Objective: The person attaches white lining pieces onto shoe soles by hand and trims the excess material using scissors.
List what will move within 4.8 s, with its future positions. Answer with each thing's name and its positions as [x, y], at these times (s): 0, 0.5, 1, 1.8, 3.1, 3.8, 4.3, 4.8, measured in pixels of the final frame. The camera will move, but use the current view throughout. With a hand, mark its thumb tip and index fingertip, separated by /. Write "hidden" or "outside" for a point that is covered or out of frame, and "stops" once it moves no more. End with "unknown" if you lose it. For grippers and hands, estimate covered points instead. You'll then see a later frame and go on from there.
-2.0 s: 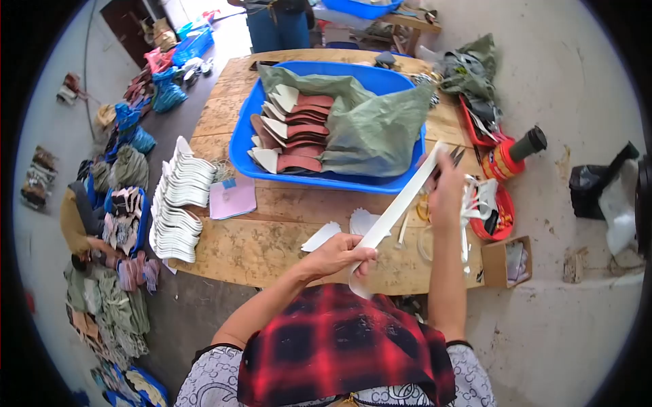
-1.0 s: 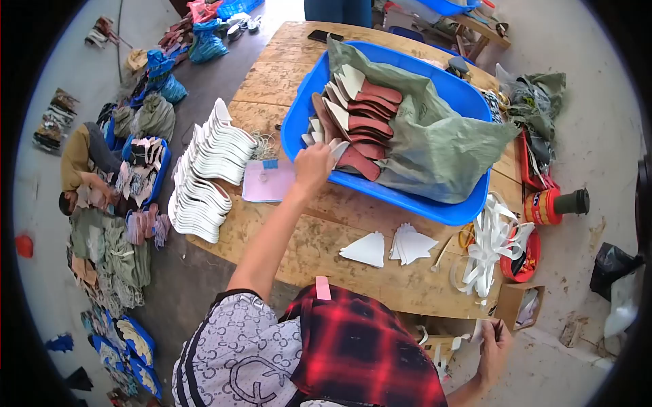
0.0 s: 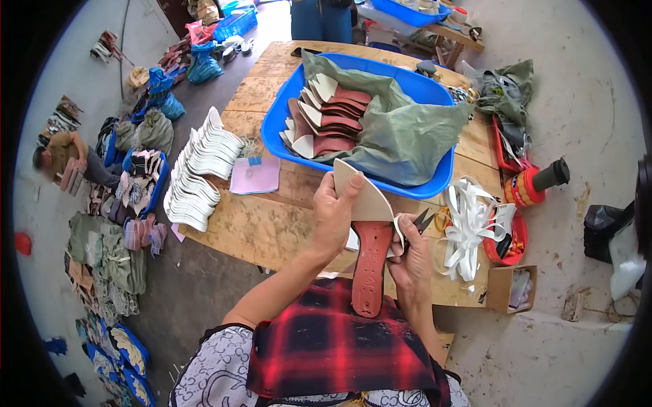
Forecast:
small black thread snips: [419, 224] [429, 241] [426, 251] [462, 273] hidden hidden [464, 231] [488, 240]
long white edging strip: [398, 232] [406, 247] [404, 238] [428, 286] [434, 243] [413, 257] [400, 250] [432, 238]
red-brown shoe sole with cream toe: [370, 234] [379, 249] [383, 248] [387, 250] [400, 272] [382, 275] [382, 266] [365, 252]
left hand: [357, 175]/[354, 177] [377, 195]/[372, 195] [378, 199]/[371, 199] [402, 273]/[382, 272] [418, 293]/[429, 261] [399, 262]/[399, 270] [380, 266]/[383, 252] [395, 279]/[414, 229]
right hand: [403, 219]/[401, 219] [412, 232]/[409, 234] [409, 239]/[412, 240] [451, 262]/[443, 273] [468, 240]/[434, 227] [457, 230]/[446, 244] [455, 220]/[436, 224] [487, 218]/[476, 222]

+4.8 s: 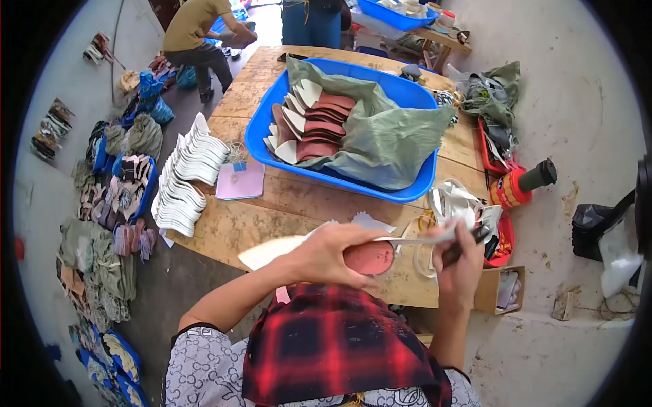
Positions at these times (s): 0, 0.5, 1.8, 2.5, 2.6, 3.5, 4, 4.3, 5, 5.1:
small black thread snips: [465, 242] [436, 233] [401, 277] [419, 277] hidden hidden hidden [434, 318] [399, 294] [393, 289]
long white edging strip: [405, 241] [414, 168] [384, 268] [379, 277] [392, 293] [367, 249] [361, 255] [317, 239] [362, 324] [359, 322]
red-brown shoe sole with cream toe: [341, 255] [385, 209] [393, 245] [383, 258] [398, 271] [411, 288] [392, 311] [371, 284] [367, 303] [365, 300]
left hand: [370, 282]/[387, 233] [421, 202]/[407, 159] [380, 276]/[383, 233] [390, 308]/[395, 239] [398, 325]/[395, 263] [402, 326]/[424, 277] [376, 339]/[404, 312] [359, 315]/[369, 290] [360, 313]/[362, 312] [351, 311]/[357, 311]
right hand: [463, 221]/[451, 225] [426, 203]/[417, 198] [422, 269]/[395, 212] [426, 244]/[409, 225] [435, 242]/[429, 239] [442, 290]/[426, 301] [414, 306]/[409, 299] [440, 309]/[433, 303] [395, 271]/[380, 266] [395, 268]/[380, 263]

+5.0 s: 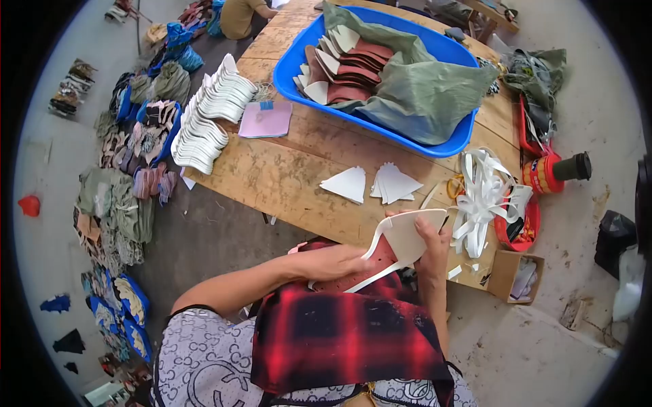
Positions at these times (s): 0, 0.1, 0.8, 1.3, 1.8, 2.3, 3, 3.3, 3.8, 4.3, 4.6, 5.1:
small black thread snips: [419, 252] [413, 245] [347, 167] [299, 190] [288, 159] [308, 177] [329, 194] [335, 200] [337, 186] stops
long white edging strip: [373, 278] [371, 275] [298, 239] [285, 206] [266, 224] [274, 231] [304, 205] [280, 256] [294, 251] [303, 251] [296, 217] [272, 235]
red-brown shoe sole with cream toe: [383, 254] [382, 250] [313, 165] [269, 134] [265, 159] [266, 169] [300, 197] [306, 228] [292, 208] [297, 210] [306, 209] [312, 228]
left hand: [373, 264]/[375, 265] [364, 260]/[370, 263] [292, 128]/[305, 131] [249, 116]/[266, 111] [245, 139]/[274, 135] [251, 149]/[276, 148] [293, 177]/[306, 178] [308, 233]/[314, 232] [300, 206]/[303, 206] [302, 203]/[310, 203] [310, 220]/[312, 221] [310, 240]/[315, 229]
right hand: [421, 220]/[404, 214] [420, 217]/[404, 210] [332, 155]/[332, 171] [284, 189]/[299, 196] [272, 148]/[273, 168] [273, 207]/[283, 214] [326, 157]/[316, 180] [326, 193]/[327, 208] [337, 193]/[337, 181] stops

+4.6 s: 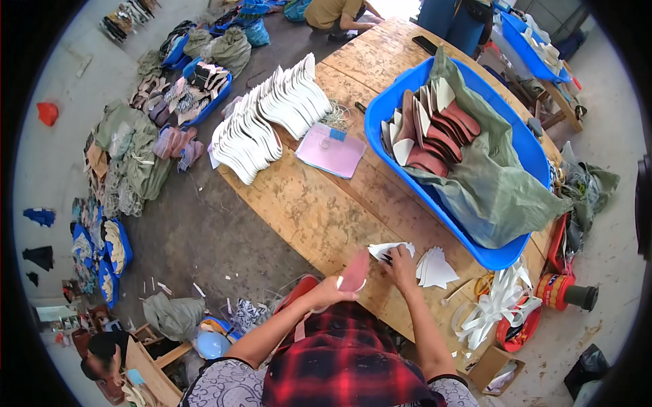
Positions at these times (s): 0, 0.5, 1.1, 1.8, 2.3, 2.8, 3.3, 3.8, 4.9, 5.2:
small black thread snips: [387, 259] [389, 259] [382, 264] [385, 260] [392, 255] [407, 251] [480, 330] [459, 312] [426, 338] [420, 327]
long white edging strip: [340, 284] [309, 285] [308, 284] [326, 271] [336, 257] [345, 253] [354, 253] [350, 318] [362, 324] [364, 315]
red-brown shoe sole with cream toe: [352, 279] [351, 294] [348, 297] [362, 291] [369, 280] [377, 281] [389, 283] [400, 285] [366, 317] [367, 305]
white triangular lining piece: [392, 250] [392, 250] [392, 250] [392, 250] [388, 249] [391, 254] [465, 312] [417, 296] [392, 284] [393, 278]
left hand: [355, 295]/[354, 292] [344, 307]/[351, 296] [339, 306]/[344, 299] [357, 296]/[367, 292] [367, 285]/[371, 280] [371, 284]/[372, 280] [385, 296]/[393, 283] [400, 333]/[407, 317] [347, 339]/[374, 314] [358, 320]/[371, 297]
right hand: [382, 264]/[391, 253] [383, 263]/[391, 253] [383, 267]/[387, 258] [382, 264]/[387, 254] [387, 257]/[391, 255] [401, 252]/[399, 251] [475, 323]/[477, 320] [451, 303]/[446, 297] [429, 323]/[412, 321] [413, 314]/[403, 323]

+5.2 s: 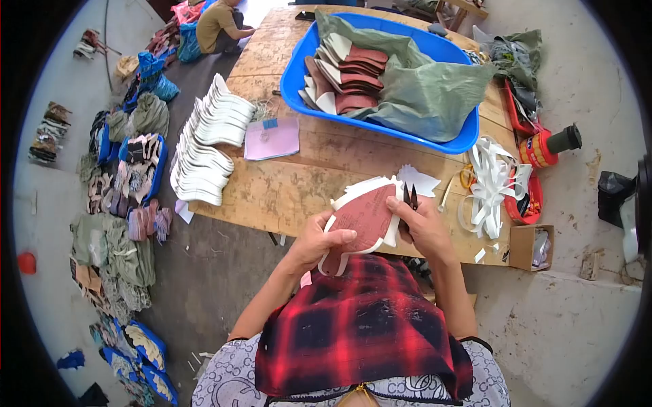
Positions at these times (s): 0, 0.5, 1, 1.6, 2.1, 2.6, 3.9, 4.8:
small black thread snips: [409, 208] [392, 209] [444, 211] [494, 214] [513, 221] [587, 179] hidden hidden
long white edging strip: [371, 248] [299, 228] [248, 212] stops
red-brown shoe sole with cream toe: [358, 224] [331, 202] [255, 178] stops
white triangular lining piece: [365, 188] [351, 178] hidden hidden hidden hidden hidden hidden
long white edging strip: hidden hidden hidden [479, 216] [504, 232] [549, 175] [457, 213] [456, 233]
translucent backing strip: hidden hidden hidden hidden hidden [296, 258] [346, 255] [372, 249]
left hand: [353, 235]/[356, 215] [334, 225]/[317, 207] [310, 187]/[298, 181] [476, 226]/[469, 220] [501, 233]/[498, 234] [210, 314]/[209, 309] [305, 255]/[303, 244] [383, 256]/[369, 249]
right hand: [393, 199]/[393, 214] [383, 201]/[373, 210] [473, 190]/[473, 184] [488, 217]/[483, 215] [504, 220]/[496, 223] [595, 166]/[591, 162] [516, 194]/[514, 196] [394, 248]/[395, 240]

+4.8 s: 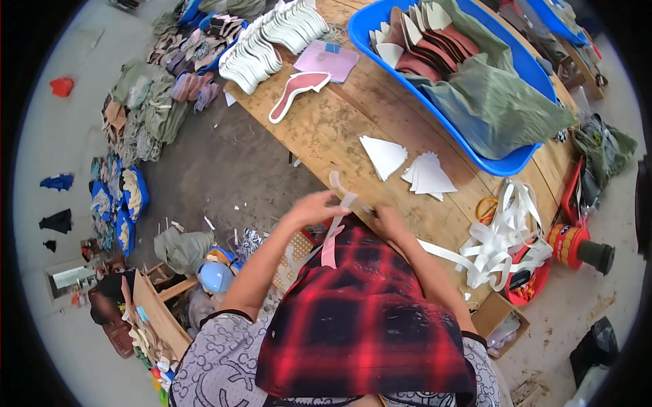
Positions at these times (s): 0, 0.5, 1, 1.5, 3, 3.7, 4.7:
small black thread snips: hidden [459, 230] hidden hidden hidden hidden [531, 226]
long white edging strip: [436, 249] [439, 235] [450, 219] [450, 254] [440, 200] [452, 206] [510, 203]
translucent backing strip: [341, 199] [273, 183] hidden hidden hidden hidden hidden
red-brown shoe sole with cream toe: hidden hidden hidden hidden [430, 42] outside [483, 182]
left hand: [345, 212]/[340, 199] [265, 209]/[258, 200] [457, 213]/[461, 213] [460, 252]/[456, 255] [411, 31]/[411, 22] outside [522, 112]/[506, 108]
right hand: [368, 218]/[375, 212] [442, 228]/[436, 224] [470, 243]/[456, 236] [464, 252]/[464, 252] [447, 211]/[442, 211] [465, 212]/[464, 214] [526, 195]/[520, 192]

